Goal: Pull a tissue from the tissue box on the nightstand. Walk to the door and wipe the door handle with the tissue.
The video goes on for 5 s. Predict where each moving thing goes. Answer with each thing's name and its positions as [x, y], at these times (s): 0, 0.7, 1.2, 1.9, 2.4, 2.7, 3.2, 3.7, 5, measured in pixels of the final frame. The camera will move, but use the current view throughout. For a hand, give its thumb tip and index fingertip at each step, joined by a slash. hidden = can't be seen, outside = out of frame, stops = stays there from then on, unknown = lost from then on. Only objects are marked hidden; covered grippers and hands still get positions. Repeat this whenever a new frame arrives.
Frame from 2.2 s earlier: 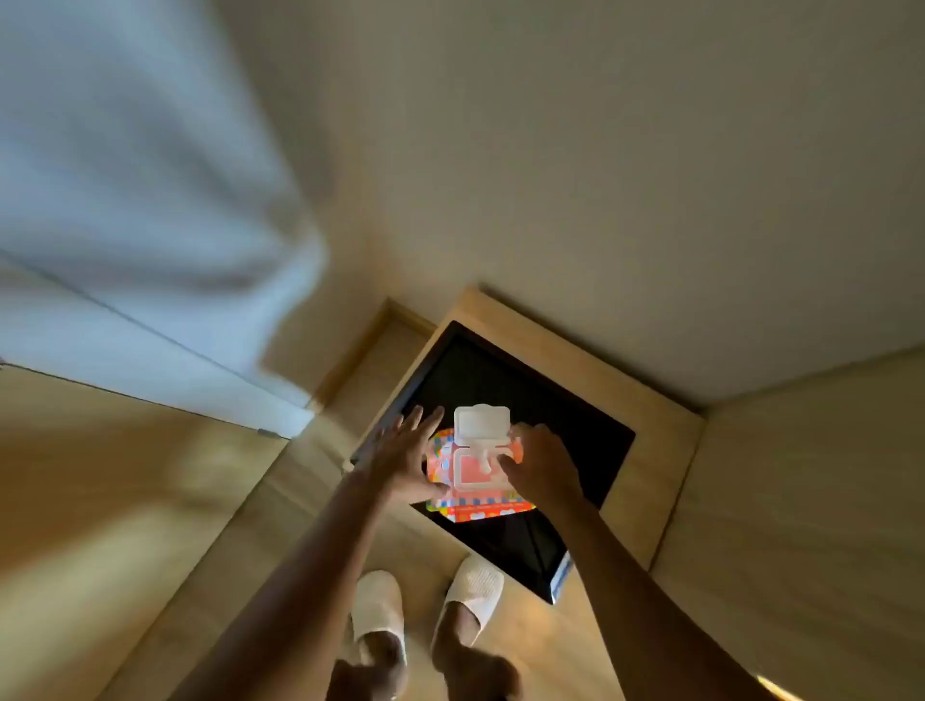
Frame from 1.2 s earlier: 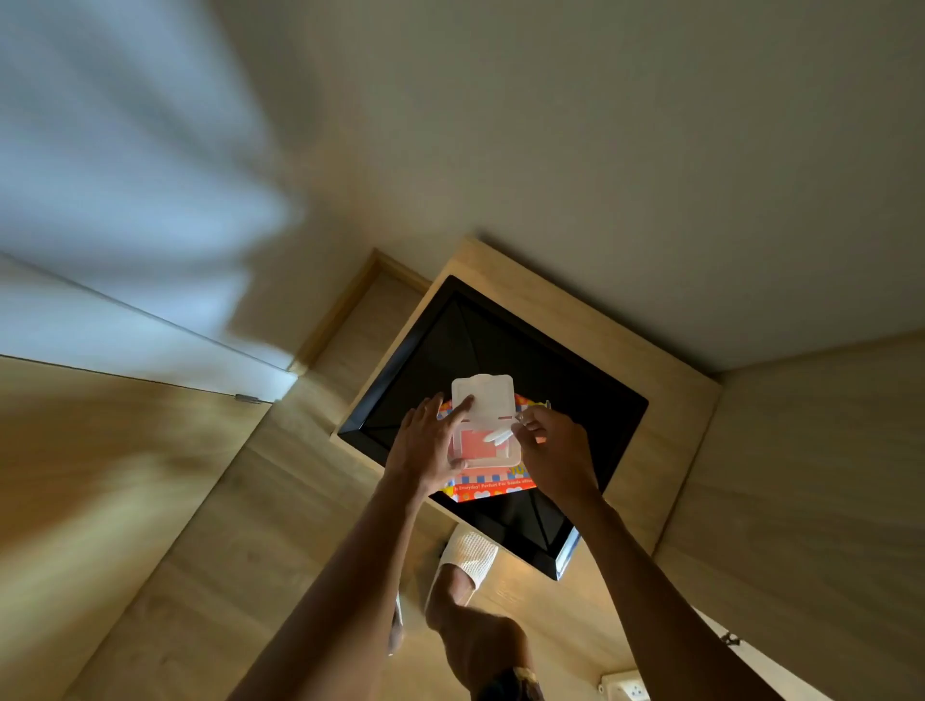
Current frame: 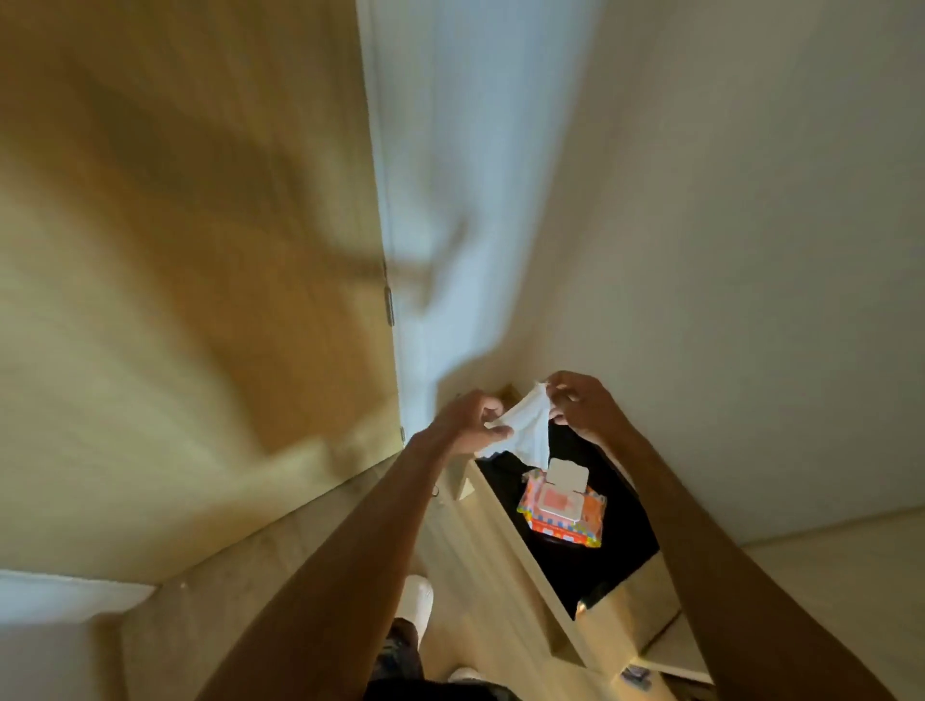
white tissue: [525, 428] [119, 579] outside outside outside outside outside outside outside
left hand: [512, 433]/[496, 428] [91, 553]/[87, 551] outside outside outside outside outside outside outside
right hand: [554, 394]/[546, 399] [157, 504]/[159, 510] outside outside outside outside outside outside outside

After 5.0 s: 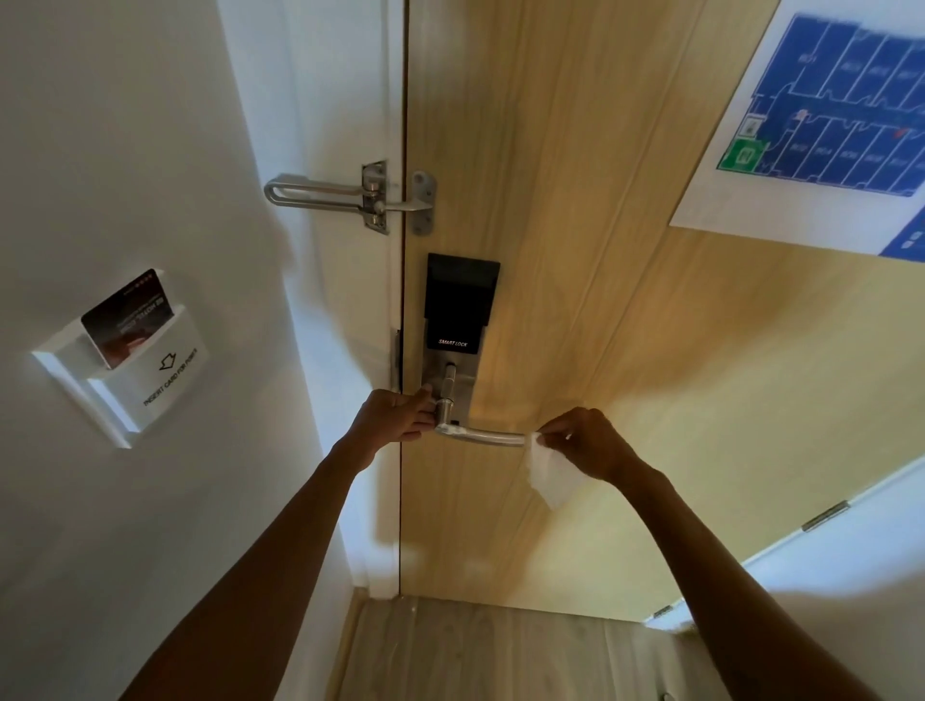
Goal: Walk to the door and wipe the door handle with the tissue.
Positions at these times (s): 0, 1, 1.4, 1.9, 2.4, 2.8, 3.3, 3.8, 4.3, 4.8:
white tissue: [552, 471] [467, 413] [447, 417] [475, 434] [507, 416] [464, 437] [541, 459] [493, 444] [532, 463] [453, 429]
left hand: [431, 389]/[437, 406] [403, 368]/[421, 406] [400, 363]/[422, 391] [404, 375]/[426, 390] [403, 376]/[421, 389] [402, 377]/[421, 390] [404, 379]/[423, 390] [405, 381]/[421, 391] [407, 386]/[423, 389] [407, 380]/[423, 397]
right hand: [541, 439]/[539, 438] [479, 413]/[474, 399] [437, 416]/[442, 415] [463, 441]/[467, 423] [513, 399]/[509, 398] [464, 422]/[460, 429] [556, 430]/[544, 432] [491, 431]/[485, 425] [551, 445]/[545, 435] [439, 424]/[446, 421]

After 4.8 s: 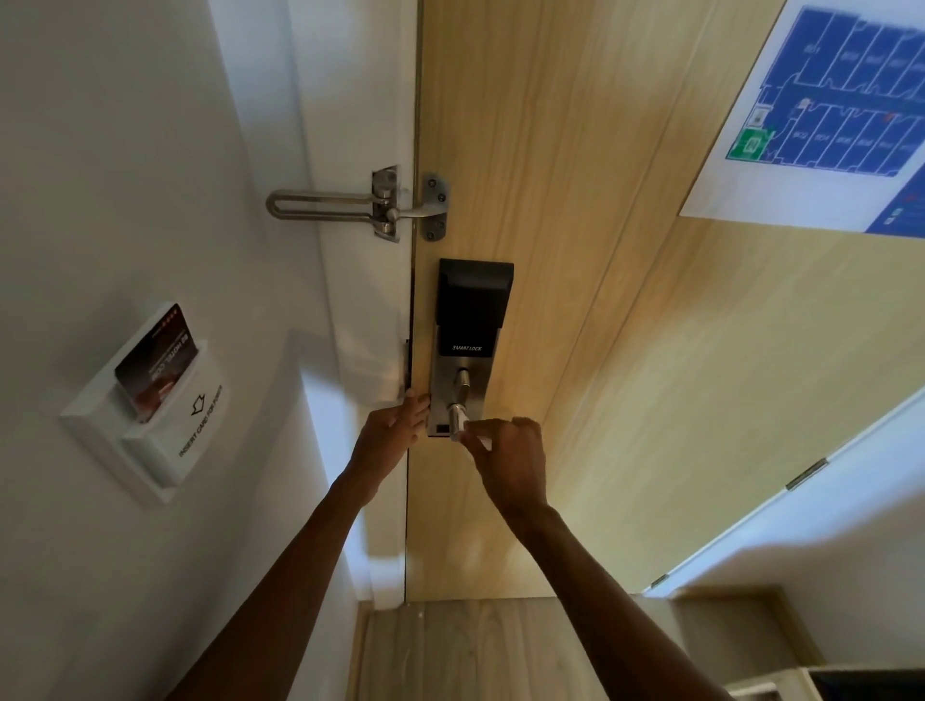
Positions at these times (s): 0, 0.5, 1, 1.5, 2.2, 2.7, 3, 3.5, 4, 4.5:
white tissue: [471, 435] [570, 481] [471, 464] [497, 457] [513, 435] [531, 424] [473, 431] [550, 442] [561, 432] [529, 433]
left hand: [422, 390]/[435, 405] [418, 389]/[434, 412] [405, 365]/[432, 399] [402, 361]/[430, 395] [405, 368]/[429, 397] [406, 368]/[430, 398] [405, 368]/[432, 397] [403, 380]/[430, 404] [412, 387]/[432, 398] [417, 383]/[431, 394]
right hand: [458, 431]/[462, 427] [565, 455]/[565, 450] [518, 464]/[476, 459] [500, 461]/[491, 437] [498, 440]/[506, 437] [544, 423]/[538, 431] [467, 420]/[472, 440] [555, 434]/[553, 465] [570, 431]/[553, 445] [534, 432]/[528, 421]

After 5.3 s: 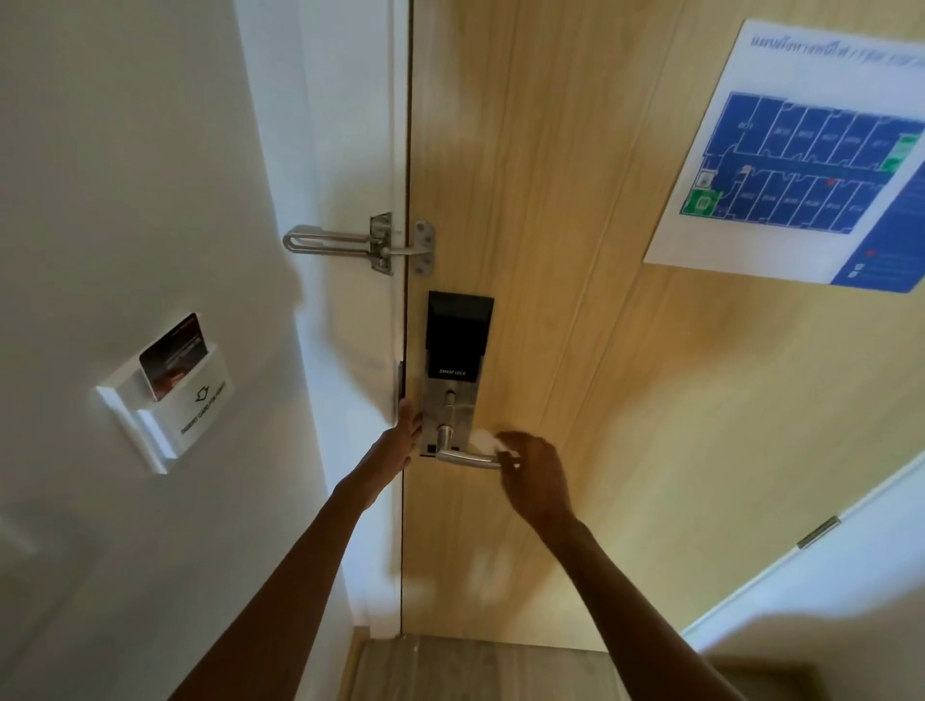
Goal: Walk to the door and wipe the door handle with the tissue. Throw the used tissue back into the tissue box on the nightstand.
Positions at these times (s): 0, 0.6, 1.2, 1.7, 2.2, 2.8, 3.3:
white tissue: [490, 444] [518, 469] [692, 558] outside outside outside outside
left hand: [409, 403]/[424, 414] [402, 410]/[422, 412] [526, 491]/[522, 485] [891, 604]/[852, 627] outside outside outside
right hand: [499, 451]/[491, 437] [539, 489]/[518, 466] [710, 546]/[698, 535] outside outside outside outside

